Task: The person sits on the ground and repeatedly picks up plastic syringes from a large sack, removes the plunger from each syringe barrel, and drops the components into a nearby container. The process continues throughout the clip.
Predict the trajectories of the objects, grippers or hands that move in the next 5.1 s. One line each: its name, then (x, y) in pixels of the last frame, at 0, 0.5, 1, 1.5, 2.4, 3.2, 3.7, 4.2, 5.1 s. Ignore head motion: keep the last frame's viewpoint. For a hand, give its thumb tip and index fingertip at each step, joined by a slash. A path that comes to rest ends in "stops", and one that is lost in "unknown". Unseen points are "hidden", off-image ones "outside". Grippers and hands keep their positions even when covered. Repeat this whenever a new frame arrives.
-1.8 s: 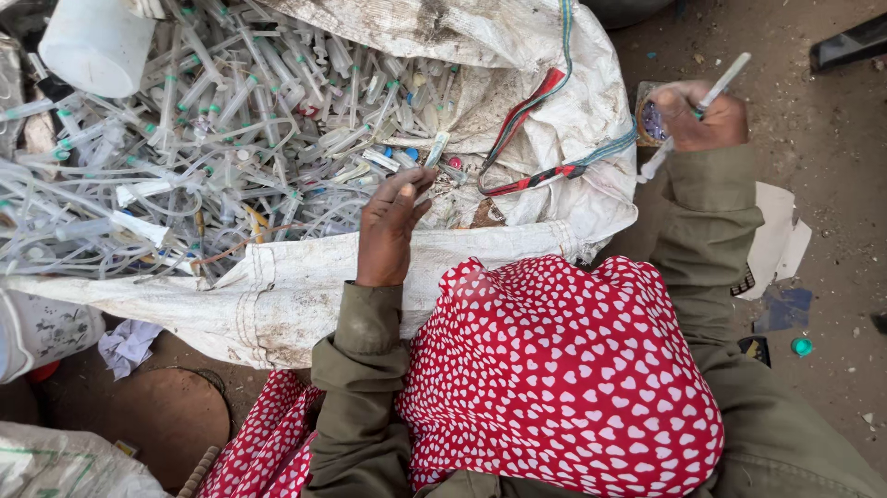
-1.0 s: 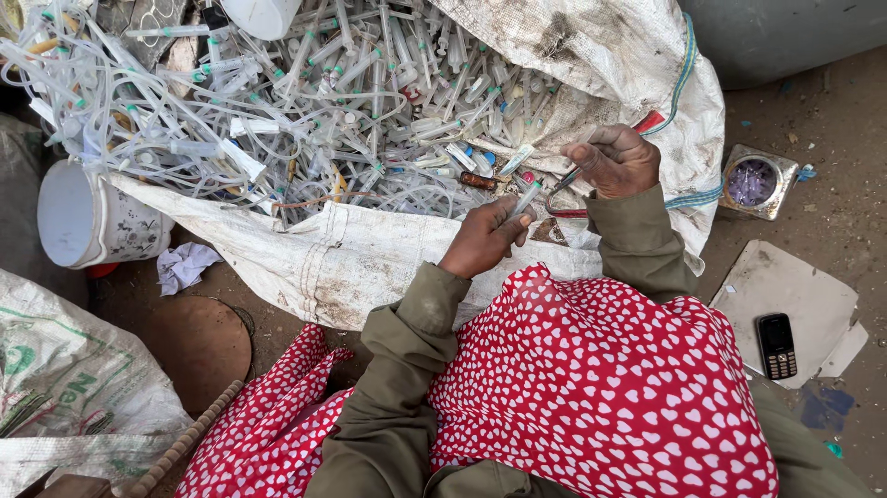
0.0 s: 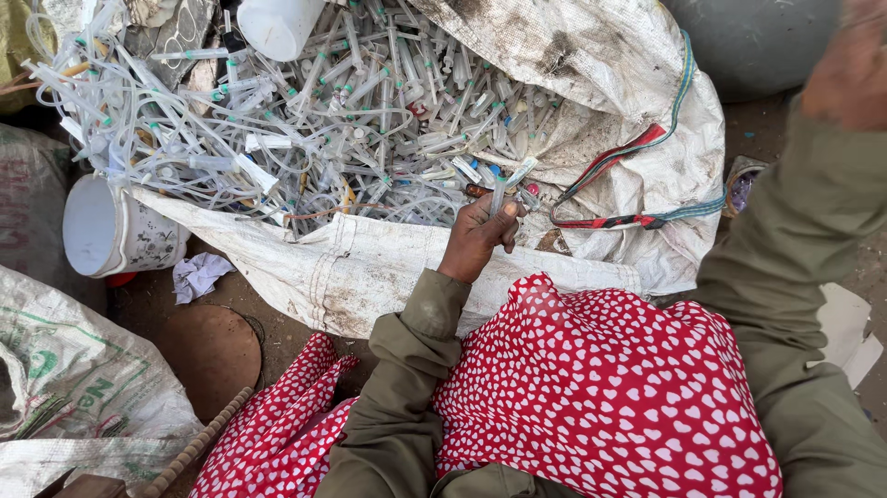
green-tipped syringe: (498, 196) (502, 193) (456, 170) (420, 176) (426, 180) (462, 184) (473, 195) (466, 195) (461, 191)
left hand: (512, 204)/(522, 215) (517, 205)/(526, 206) (472, 174)/(481, 187) (432, 172)/(442, 186) (440, 175)/(450, 185) (478, 191)/(489, 179) (495, 200)/(502, 203) (489, 200)/(504, 199) (464, 187)/(490, 176)

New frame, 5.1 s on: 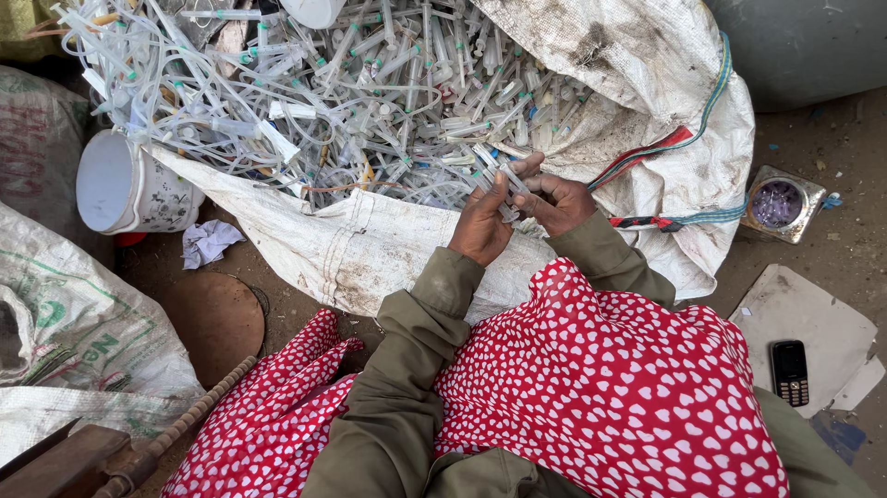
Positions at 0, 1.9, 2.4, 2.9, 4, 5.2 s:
bunch of green-tipped syringes: hidden hidden hidden (541, 158) (489, 183) (492, 190)
clear plastic syringe: hidden hidden hidden hidden (583, 152) (562, 142)
left hand: (496, 173)/(524, 165) (460, 155)/(513, 151) (444, 147)/(484, 146) (517, 181)/(525, 181) (488, 166)/(505, 180) (514, 199)/(526, 203)

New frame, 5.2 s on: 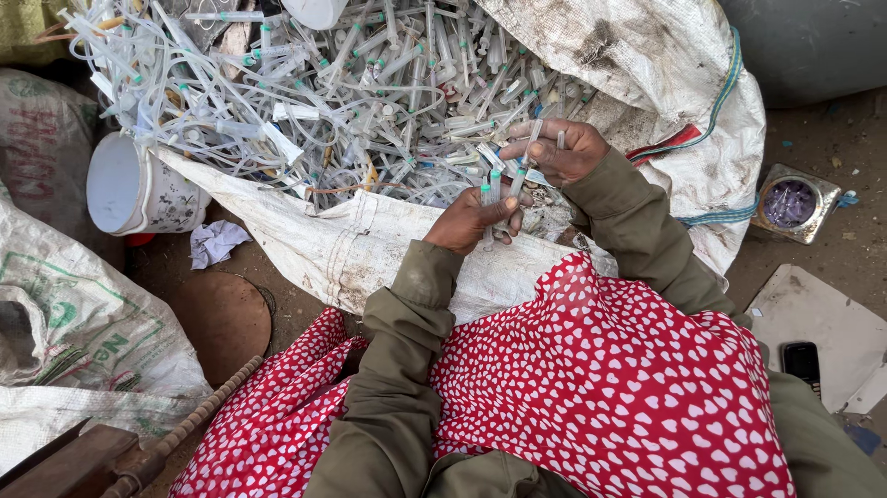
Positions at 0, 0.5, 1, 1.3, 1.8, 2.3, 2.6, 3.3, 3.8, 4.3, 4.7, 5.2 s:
clear plastic syringe: (560, 141) (644, 136) (624, 164) (612, 182) (617, 188) hidden hidden hidden hidden hidden hidden hidden
thin clear syringe: hidden hidden hidden hidden hidden hidden hidden (692, 182) (585, 179) hidden hidden hidden
left hand: (512, 199)/(525, 203) (507, 176)/(520, 177) outside (595, 181)/(596, 188) (594, 187)/(591, 210) (503, 156)/(516, 182) (580, 201)/(589, 221) (577, 200)/(588, 202) (565, 197)/(576, 212) (542, 187)/(560, 196) (568, 214)/(574, 224) (459, 142)/(475, 137)
right hand: (537, 145)/(521, 135) (624, 132)/(623, 140) (623, 166)/(613, 166) (629, 170)/(618, 177) (632, 169)/(626, 169) (784, 47)/(816, 11) (602, 206)/(593, 197) (722, 171)/(703, 161) (604, 166)/(591, 162) (808, 104)/(825, 87) (585, 218)/(582, 209) (731, 155)/(741, 154)

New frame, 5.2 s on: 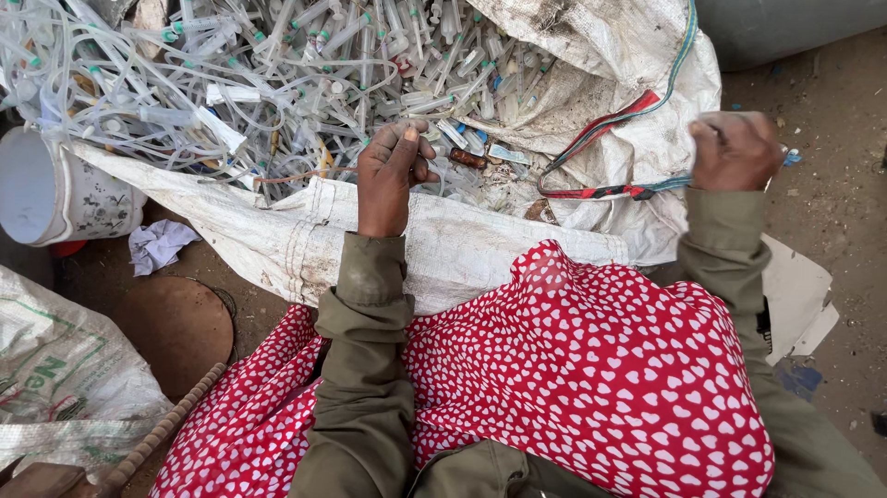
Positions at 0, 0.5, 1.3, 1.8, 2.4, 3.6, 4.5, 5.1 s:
bunch of green-tipped syringes: hidden hidden hidden hidden hidden (448, 154) (388, 144) (395, 168)
left hand: (413, 136)/(429, 129) (391, 139)/(406, 133) (391, 136)/(408, 131) (384, 150)/(400, 145) (444, 159)/(463, 162) (462, 159)/(475, 161) (383, 134)/(397, 132) (387, 135)/(394, 147)
right hand: (681, 134)/(691, 132) (508, 124)/(513, 124) (762, 192)/(780, 190) (473, 118)/(463, 107) (462, 217)/(452, 190) (481, 188)/(483, 183) (643, 195)/(639, 190) (597, 123)/(605, 119)

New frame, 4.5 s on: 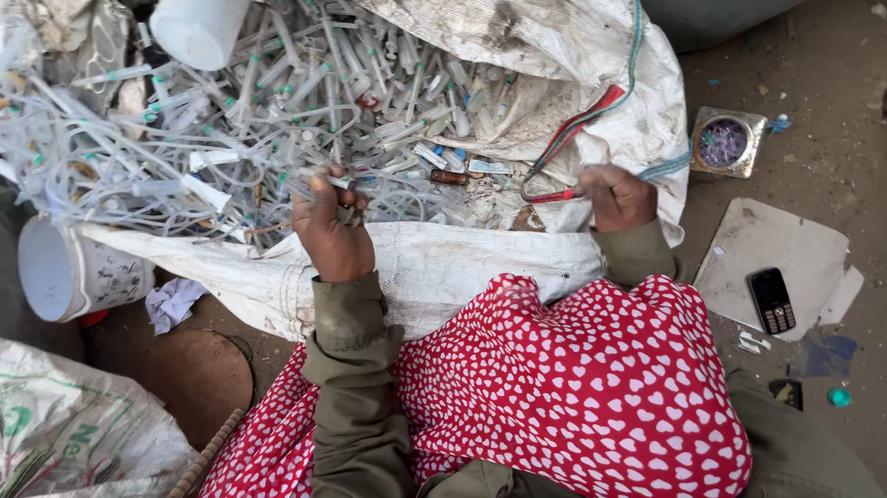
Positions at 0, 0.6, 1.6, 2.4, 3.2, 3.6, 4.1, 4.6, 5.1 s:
bunch of green-tipped syringes: (330, 184) (344, 205) (381, 189) (260, 211) (391, 184) (414, 183) (411, 193) (374, 193) (449, 190)
left hand: (323, 176)/(337, 171) (327, 175)/(338, 184) (383, 184)/(380, 180) (262, 195)/(270, 186) (379, 176)/(394, 169) (415, 183)/(420, 171) (416, 183)/(422, 179) (355, 176)/(374, 172) (408, 178)/(454, 168)
right hand: (595, 178)/(592, 174) (538, 116)/(545, 110) (428, 210)/(426, 189) (453, 206)/(457, 200) (574, 107)/(576, 95) (468, 195)/(442, 157) (447, 211)/(454, 180) (698, 118)/(721, 113) (535, 166)/(533, 158)

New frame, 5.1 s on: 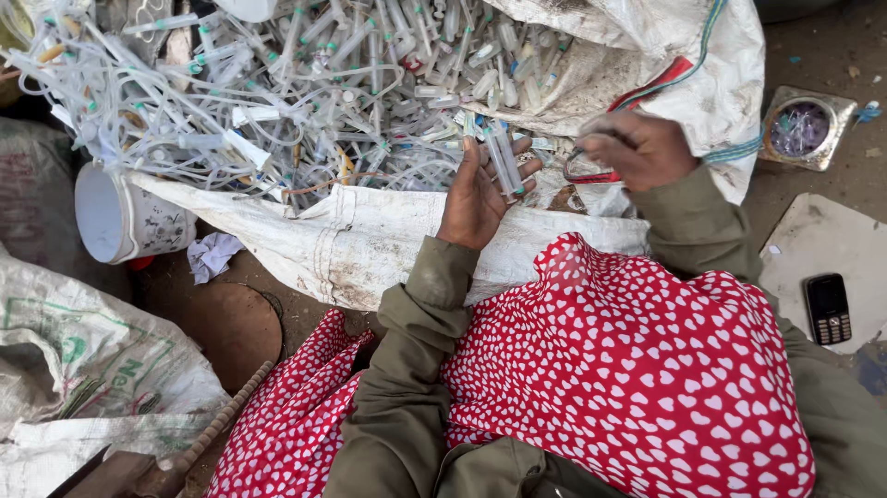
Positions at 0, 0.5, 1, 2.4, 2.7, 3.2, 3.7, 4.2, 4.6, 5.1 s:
bunch of green-tipped syringes: (502, 159) (509, 129) hidden hidden hidden hidden hidden hidden hidden hidden
handful of clear syringe parts: hidden hidden hidden (443, 170) (427, 166) (446, 153) (475, 156) (480, 158) (347, 148) (476, 159)
thin purple-tipped syringe: hidden hidden hidden hidden hidden hidden (527, 166) (557, 163) outside hidden
left hand: (461, 142)/(510, 137) (439, 148)/(489, 136) (361, 136)/(405, 116) (418, 141)/(440, 140) (407, 146)/(421, 138) (461, 160)/(439, 144) (501, 167)/(486, 143) (511, 166)/(493, 142) (375, 140)/(351, 126) (502, 159)/(469, 136)
right hand: (598, 139)/(597, 131) (510, 155)/(502, 146) unknown

